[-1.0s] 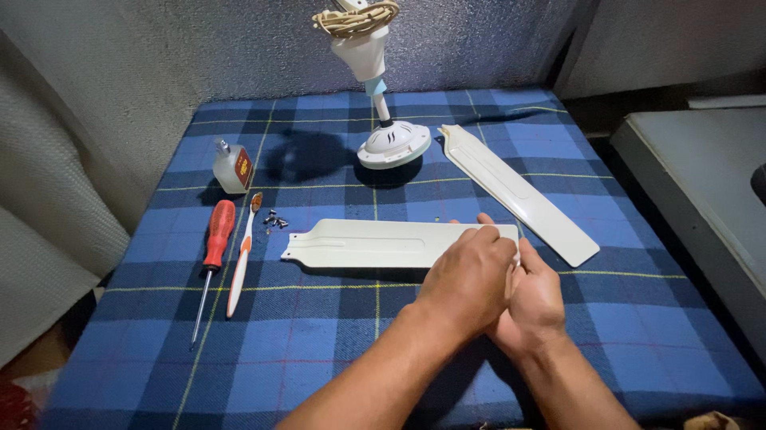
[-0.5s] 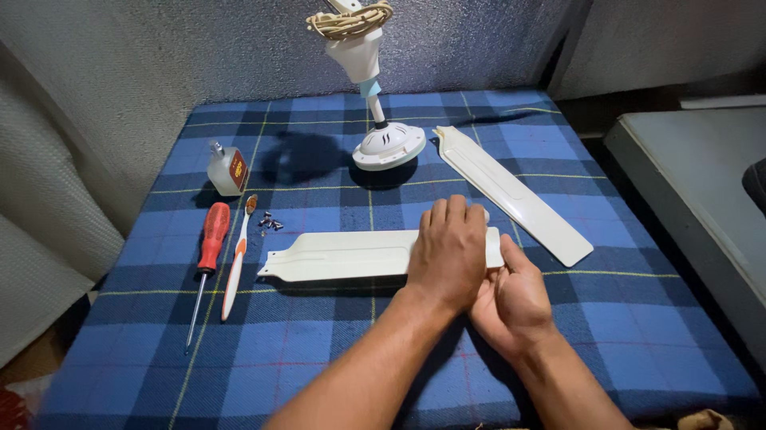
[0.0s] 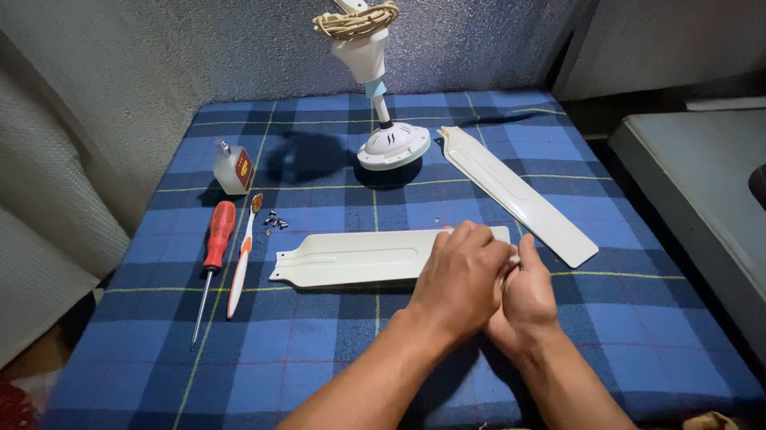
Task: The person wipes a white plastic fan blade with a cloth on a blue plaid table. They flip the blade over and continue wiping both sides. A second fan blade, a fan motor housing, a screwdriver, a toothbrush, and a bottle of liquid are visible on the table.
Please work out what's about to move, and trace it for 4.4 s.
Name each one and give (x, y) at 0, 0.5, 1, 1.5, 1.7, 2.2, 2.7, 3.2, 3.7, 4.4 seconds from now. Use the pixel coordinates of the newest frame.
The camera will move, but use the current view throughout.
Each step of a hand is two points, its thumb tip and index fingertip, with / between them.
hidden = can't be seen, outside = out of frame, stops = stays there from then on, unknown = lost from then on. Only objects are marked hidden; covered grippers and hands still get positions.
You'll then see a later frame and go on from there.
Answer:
small white cloth: (512, 258) (396, 222) (493, 236) (433, 246) (367, 245) (408, 242) (514, 257) (488, 222) (467, 254) (373, 239)
left hand: (504, 270)/(509, 260) (389, 228)/(395, 210) (492, 242)/(494, 225) (423, 259)/(433, 243) (362, 253)/(367, 233) (400, 251)/(404, 228) (499, 275)/(505, 262) (483, 239)/(480, 225) (472, 272)/(467, 252) (369, 249)/(371, 233)
right hand: (528, 230)/(470, 232) (512, 233)/(471, 234) (508, 232)/(463, 224) (514, 233)/(464, 229) (515, 232)/(466, 229) (514, 233)/(465, 229) (528, 234)/(462, 230) (512, 233)/(470, 225) stops

